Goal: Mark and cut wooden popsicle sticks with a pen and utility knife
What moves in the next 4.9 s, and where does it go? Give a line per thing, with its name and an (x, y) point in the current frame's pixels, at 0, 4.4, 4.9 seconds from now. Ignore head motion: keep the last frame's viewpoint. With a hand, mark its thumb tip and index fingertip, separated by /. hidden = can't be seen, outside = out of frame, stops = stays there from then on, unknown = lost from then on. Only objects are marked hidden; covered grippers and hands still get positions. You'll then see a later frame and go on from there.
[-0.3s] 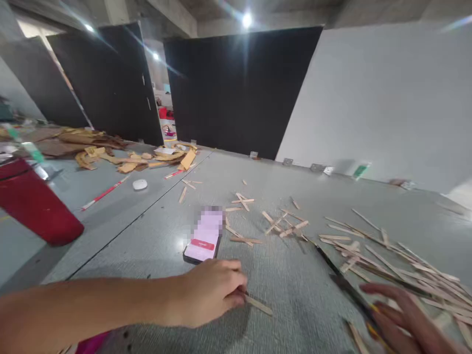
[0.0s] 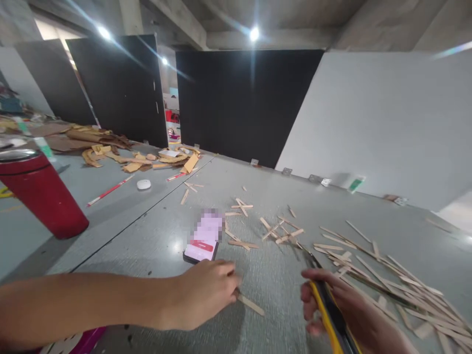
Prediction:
yellow and black utility knife: (330, 313) hidden (303, 319)
left hand: (233, 303)/(233, 305) (236, 331)/(261, 313) (244, 342)/(262, 310)

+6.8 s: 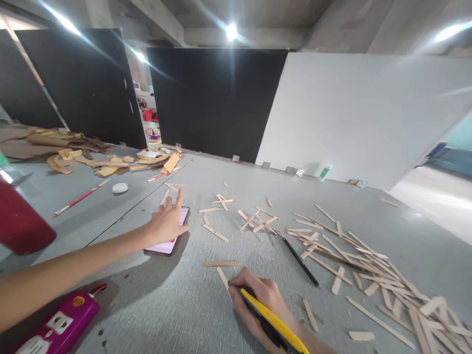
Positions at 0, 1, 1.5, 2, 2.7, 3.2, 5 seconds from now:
yellow and black utility knife: (273, 323) (279, 309) (281, 303) (289, 302) (256, 326) hidden (313, 271)
wide wooden popsicle stick: (224, 281) (224, 281) (231, 292) (231, 302) (229, 309) (228, 306) (222, 294)
cross of joined wooden sticks: (265, 224) (265, 224) (265, 224) (265, 224) (265, 224) (265, 224) (225, 271)
left hand: (185, 222)/(182, 191) (211, 235)/(213, 223) (211, 325)/(233, 294) (200, 331)/(241, 313) (196, 333)/(236, 314) (201, 334)/(235, 313) (228, 309)/(240, 259)

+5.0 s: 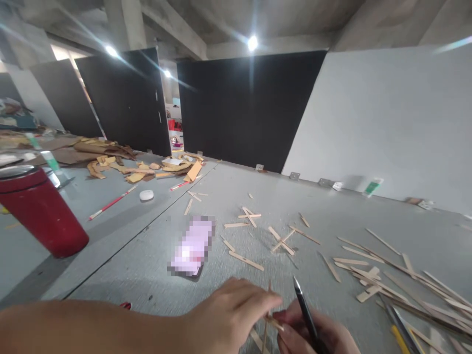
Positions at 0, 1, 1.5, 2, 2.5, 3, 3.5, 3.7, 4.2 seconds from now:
black pen: hidden (314, 324) (333, 334) (348, 342) (337, 336) (330, 309) (335, 280) (332, 277) (327, 292)
cross of joined wooden sticks: (268, 319) (274, 323) (259, 282) (234, 248) stops
notched wooden stick: (246, 261) (246, 261) (246, 261) (246, 261) (246, 261) (249, 265) (280, 273) (279, 276) (281, 290)
notched wooden stick: hidden hidden hidden (326, 326) (300, 332) (294, 285) (294, 258) (291, 259) (291, 274)
left hand: outside/(286, 303) (268, 333)/(279, 278) (249, 288)/(259, 288) (241, 303)/(261, 282) (241, 311)/(253, 329) (237, 263)/(243, 268) (253, 271)/(261, 280) (252, 279)/(263, 284) (264, 296)/(266, 306)

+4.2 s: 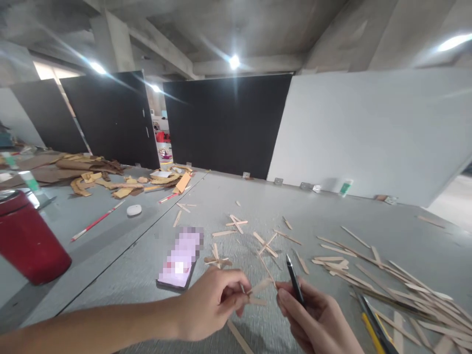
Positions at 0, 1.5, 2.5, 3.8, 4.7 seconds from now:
black pen: (295, 283) (281, 335) (252, 353) (337, 265) (289, 295)
notched wooden stick: (258, 287) (255, 310) hidden (231, 261) (231, 261)
notched wooden stick: (268, 271) (256, 285) (253, 320) (270, 285) (270, 285)
left hand: (246, 296)/(248, 305) (260, 311)/(247, 335) (258, 311)/(257, 325) (232, 293)/(237, 307) (221, 334)/(222, 325)
right hand: (277, 283)/(274, 297) (266, 324)/(256, 297) (261, 344)/(251, 306) (334, 271)/(337, 264) (280, 299)/(277, 302)

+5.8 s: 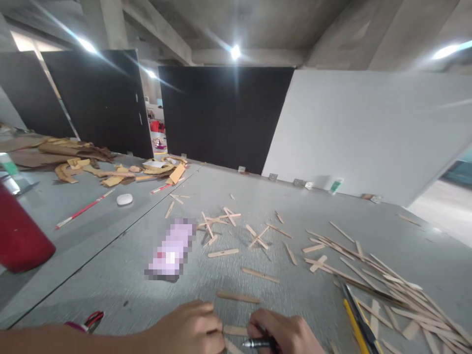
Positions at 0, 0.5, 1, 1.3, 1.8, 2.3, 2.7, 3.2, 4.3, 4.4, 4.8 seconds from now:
yellow and black utility knife: (358, 321) (358, 321) (363, 335) (365, 341) (418, 327) (408, 320) stops
black pen: hidden (264, 343) (294, 284) (345, 310) (317, 283) (275, 291) (259, 243) (284, 290) (230, 221) (236, 226) (236, 215)
wide wooden popsicle stick: (233, 347) (238, 316) (248, 338) stops
wide wooden popsicle stick: (236, 330) outside outside stops
cross of joined wooden sticks: (257, 237) (257, 237) (257, 237) (257, 237) (257, 237) (257, 237) (257, 238) (251, 285) (222, 269) (218, 266) (218, 266)
left hand: outside (225, 338)/(233, 317) (213, 339)/(234, 326) (211, 341)/(235, 325) (210, 352)/(235, 335) (209, 344)/(236, 336) (216, 352)/(236, 335) (223, 290)/(226, 277) (208, 282)/(219, 260) (210, 277)/(219, 260) (211, 273)/(221, 263)

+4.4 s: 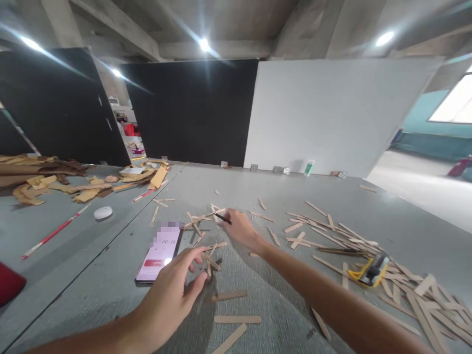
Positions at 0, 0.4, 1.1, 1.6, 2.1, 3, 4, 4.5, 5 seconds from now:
black pen: (223, 218) (221, 208) (240, 268) (245, 265) (270, 238) outside (289, 309) (297, 294) (268, 323)
wide wooden popsicle stick: (237, 319) (237, 319) (237, 319) (237, 319) (237, 319) (224, 332) (232, 328) (234, 328) (224, 325)
notched wooden stick: (217, 212) (214, 216) (217, 282) (220, 283) (225, 310) (236, 312) (233, 312) (233, 312) (230, 322)
notched wooden stick: (215, 211) (212, 214) (224, 266) (227, 267) (261, 241) stops
left hand: (199, 270)/(207, 253) (200, 267)/(209, 256) (225, 296)/(222, 302) (221, 295)/(214, 297) (213, 309)/(206, 334) (215, 312)/(213, 322) outside/(214, 351) outside/(230, 351) outside/(223, 352)
right hand: (220, 220)/(223, 215) (213, 216)/(216, 213) (222, 286)/(228, 292) (231, 272)/(234, 281) (271, 242)/(265, 235) (253, 326)/(244, 338) (286, 309)/(265, 276) (266, 286)/(258, 257) (243, 320)/(236, 318)

